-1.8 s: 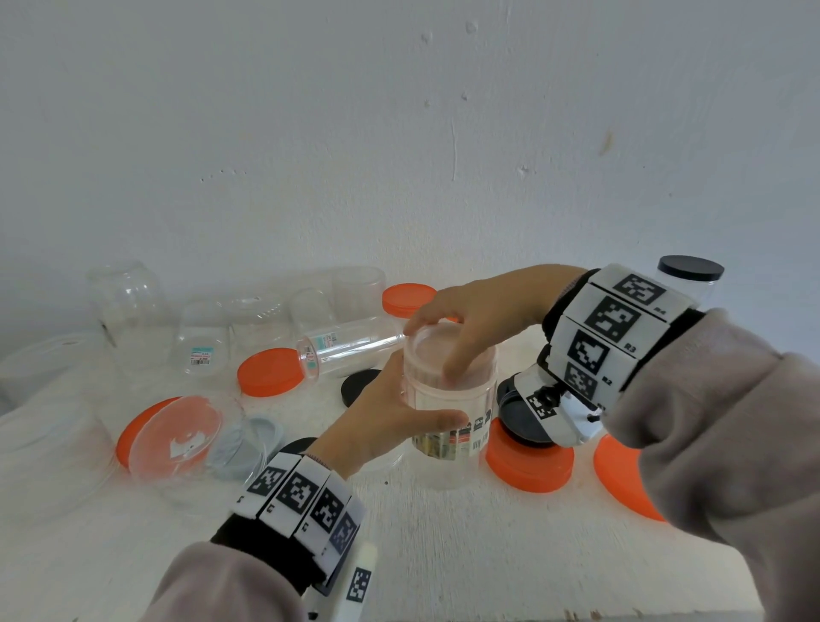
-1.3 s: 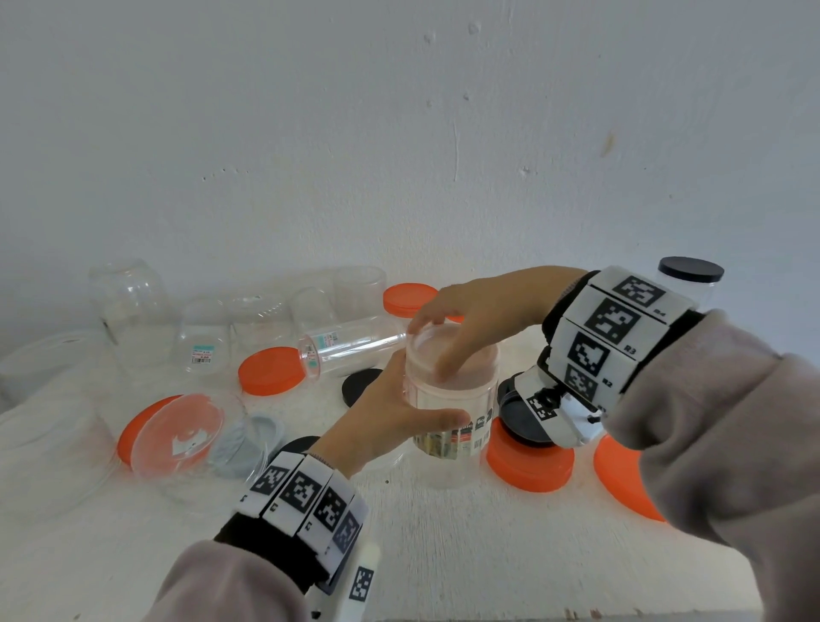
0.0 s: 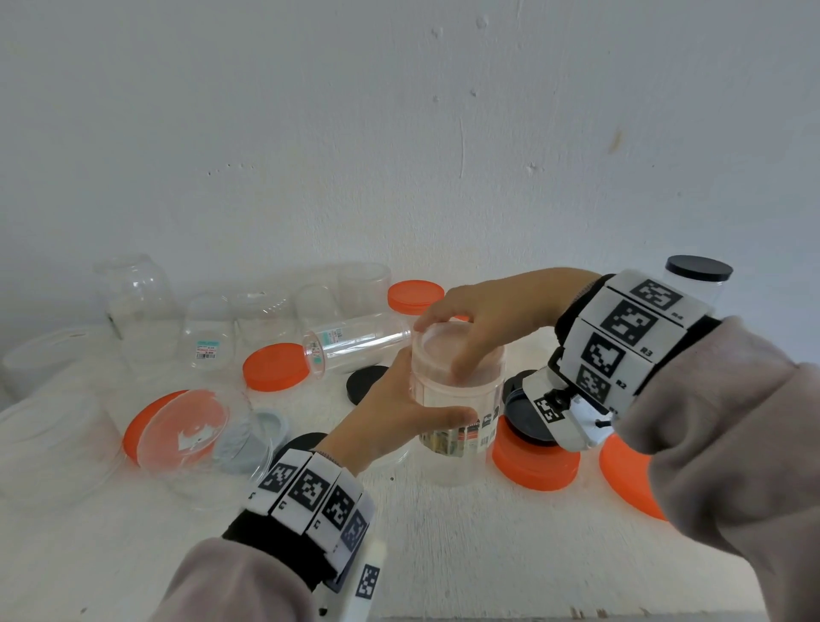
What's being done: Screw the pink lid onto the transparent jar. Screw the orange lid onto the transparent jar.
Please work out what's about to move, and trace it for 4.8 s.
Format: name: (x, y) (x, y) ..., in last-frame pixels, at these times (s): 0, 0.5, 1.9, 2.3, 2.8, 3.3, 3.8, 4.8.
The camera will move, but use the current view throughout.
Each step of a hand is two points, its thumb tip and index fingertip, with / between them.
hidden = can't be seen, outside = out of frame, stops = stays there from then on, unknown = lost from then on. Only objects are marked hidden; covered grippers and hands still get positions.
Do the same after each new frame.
pink lid: (456, 350) (456, 352) (460, 350) (401, 311) (298, 311) (283, 304) stops
transparent jar with printed label: (457, 426) (457, 426) (461, 422) (388, 390) (294, 372) (291, 367) stops
plain transparent jar: (200, 441) (200, 441) (200, 441) (200, 444) (170, 436) (168, 424) (213, 409) (437, 421)
left hand: (479, 417)/(446, 337) (479, 416)/(445, 334) (309, 406)/(281, 354) (257, 438)/(216, 374) (220, 419)/(154, 373) (173, 390)/(142, 372) (226, 389)/(213, 397) (446, 452)/(402, 405)
right hand: (443, 378)/(412, 325) (429, 381)/(417, 322) (430, 373)/(426, 328) (370, 347)/(378, 271) (268, 347)/(296, 287) (264, 324)/(280, 305) (335, 354)/(338, 291) (511, 477)/(541, 383)

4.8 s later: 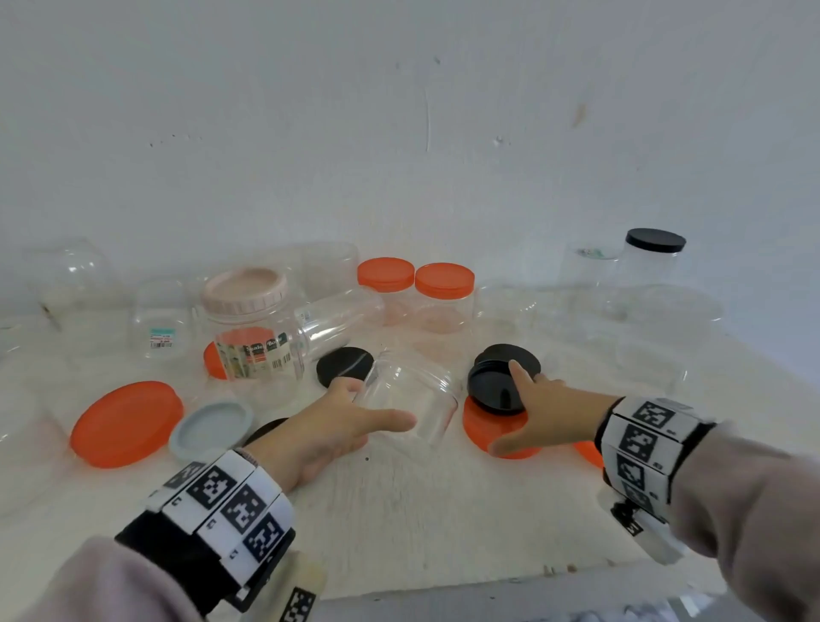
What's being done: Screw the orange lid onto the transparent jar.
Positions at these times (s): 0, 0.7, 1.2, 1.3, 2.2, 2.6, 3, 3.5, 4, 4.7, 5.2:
plain transparent jar: (410, 398) (440, 419) (440, 423) (440, 424) (436, 447) stops
orange lid: (495, 430) (533, 389) (505, 348) (489, 356) (437, 397) stops
black lid: (495, 389) (481, 389) (493, 417) stops
left hand: (421, 428)/(374, 385) (447, 467)/(416, 386) (448, 465)/(411, 382) (446, 466)/(429, 385) (441, 462)/(420, 373) stops
right hand: (485, 448)/(512, 356) (544, 426)/(529, 350) (494, 387)/(499, 318) (477, 395)/(475, 318) (435, 438)/(402, 361) (410, 434)/(415, 359) (396, 423)/(422, 365) (400, 423)/(411, 359) (401, 428)/(402, 362) (412, 429)/(395, 359) (421, 436)/(397, 361)

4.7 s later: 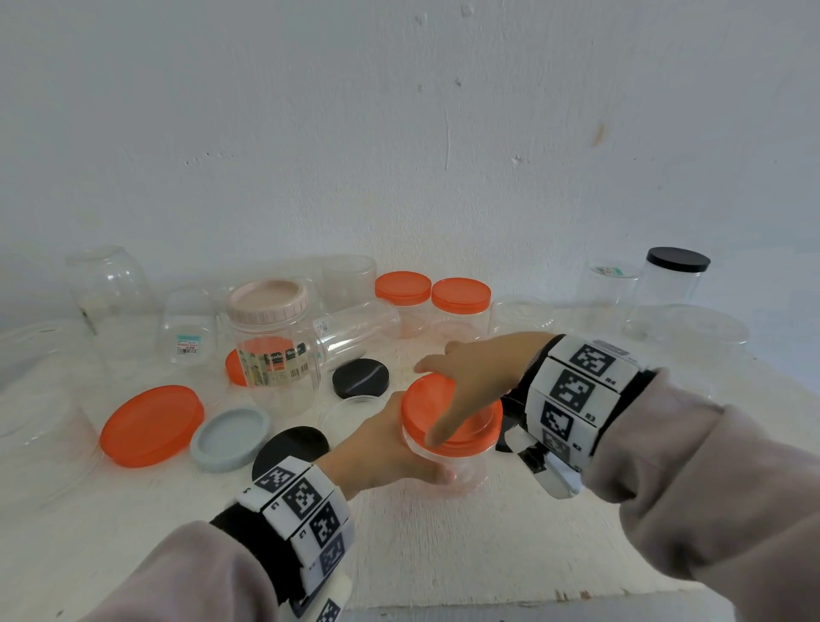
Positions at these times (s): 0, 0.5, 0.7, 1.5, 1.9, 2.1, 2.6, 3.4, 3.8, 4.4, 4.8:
plain transparent jar: (450, 466) (450, 466) (450, 466) (450, 466) (449, 466) (449, 466) (448, 466) (453, 465) (453, 441) (445, 348) (446, 333)
orange lid: (451, 414) (451, 414) (451, 414) (451, 415) (451, 415) (451, 416) (448, 416) (453, 417) (452, 394) (447, 308) (447, 296)
plain transparent jar: (523, 318) (523, 318) (523, 318) (523, 318) (523, 318) (523, 318) (523, 318) (523, 318) (523, 318) (520, 313) (540, 309)
left hand: (454, 476)/(428, 390) (454, 476)/(428, 388) (454, 477)/(424, 388) (454, 474)/(423, 389) (454, 476)/(424, 390) (455, 477)/(425, 390) (455, 477)/(425, 391) (461, 478)/(426, 378) (467, 440)/(425, 363) (472, 337)/(440, 295) (468, 323)/(420, 283)
right hand: (424, 443)/(409, 372) (433, 450)/(411, 375) (443, 454)/(403, 384) (421, 455)/(413, 375) (411, 446)/(416, 376) (443, 461)/(405, 381) (419, 449)/(411, 377) (440, 374)/(445, 343) (488, 321)/(510, 298) (499, 336)/(524, 296) (516, 329)/(543, 285)

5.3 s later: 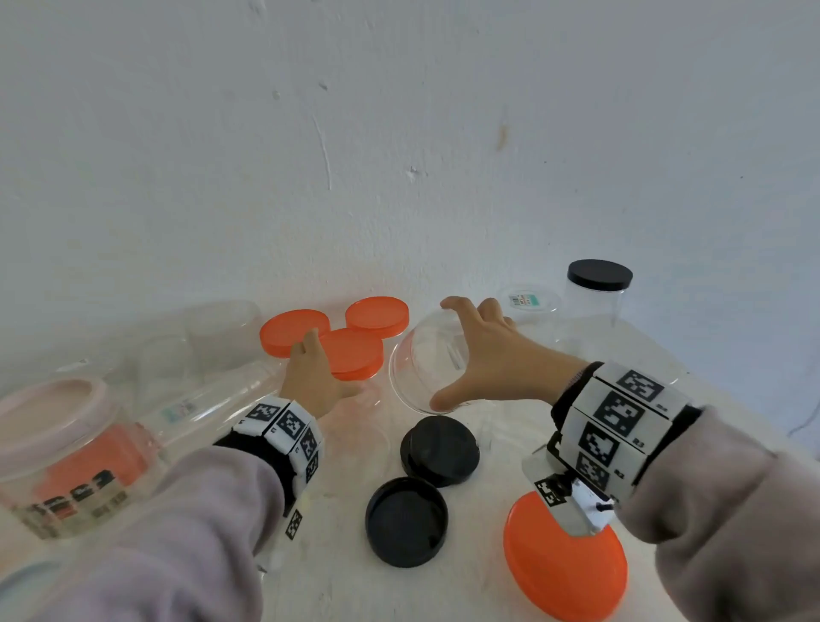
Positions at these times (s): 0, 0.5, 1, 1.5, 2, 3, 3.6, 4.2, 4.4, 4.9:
plain transparent jar: (438, 363) (503, 352) (562, 372) (523, 386) (432, 445) (322, 604) outside outside outside outside
orange lid: (564, 557) (564, 557) (566, 544) (509, 522) (309, 431) (315, 502) (336, 523) (333, 525) (338, 522) (340, 524)
left hand: (367, 385)/(311, 329) (458, 450)/(443, 393) outside/(565, 508) (529, 608)/(503, 485) (284, 500)/(285, 395) (292, 609)/(290, 444) outside/(304, 465) outside/(306, 497) outside/(311, 495) outside/(312, 498)
right hand: (433, 406)/(437, 307) (496, 397)/(517, 288) (549, 401)/(585, 323) (521, 406)/(561, 343) (430, 476)/(483, 409) outside/(342, 511) outside/(347, 498) outside/(271, 471) outside/(262, 488) outside/(267, 492)

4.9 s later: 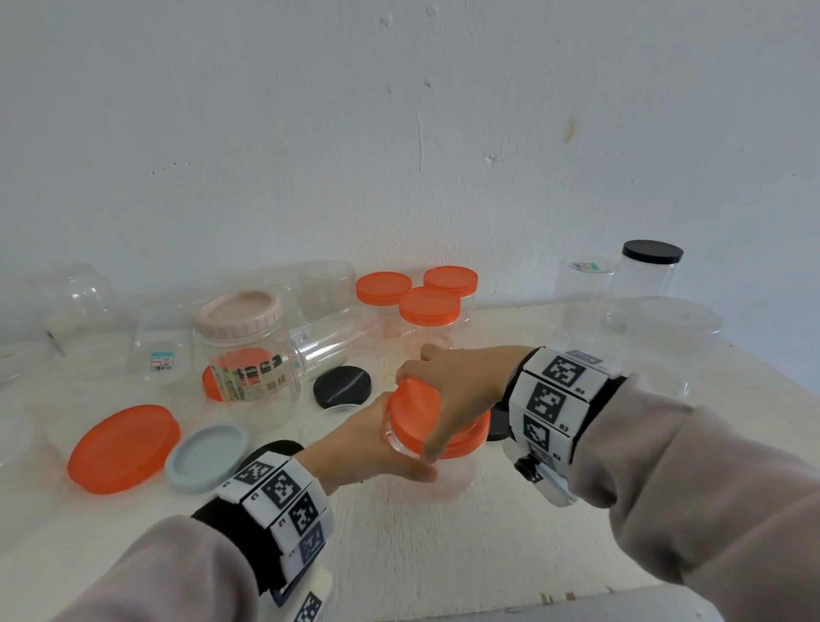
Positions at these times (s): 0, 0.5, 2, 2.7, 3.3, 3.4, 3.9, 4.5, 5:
left hand: (437, 476)/(419, 395) (437, 474)/(417, 398) (442, 475)/(420, 394) (445, 477)/(420, 395) (447, 475)/(420, 394) (448, 475)/(421, 394) (450, 477)/(425, 395) stops
right hand: (418, 462)/(391, 381) (397, 450)/(408, 380) (431, 466)/(399, 380) (417, 460)/(411, 380) (422, 464)/(412, 379) (420, 461)/(409, 379) (415, 455)/(418, 390) (425, 463)/(409, 385) (437, 464)/(397, 381)

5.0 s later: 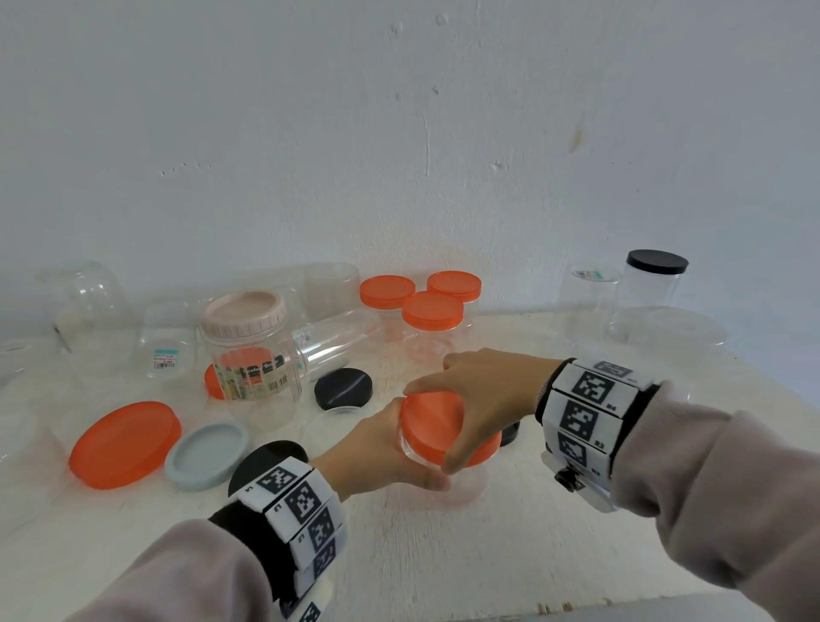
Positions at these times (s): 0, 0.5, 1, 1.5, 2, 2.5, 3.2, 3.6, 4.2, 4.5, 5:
right hand: (436, 468)/(398, 385) (414, 452)/(418, 380) (415, 457)/(417, 384) (413, 450)/(413, 381) (437, 462)/(407, 387) (445, 459)/(409, 384) (419, 443)/(426, 378) (431, 457)/(404, 387) (418, 447)/(424, 382) (442, 463)/(413, 381) (421, 452)/(430, 385)

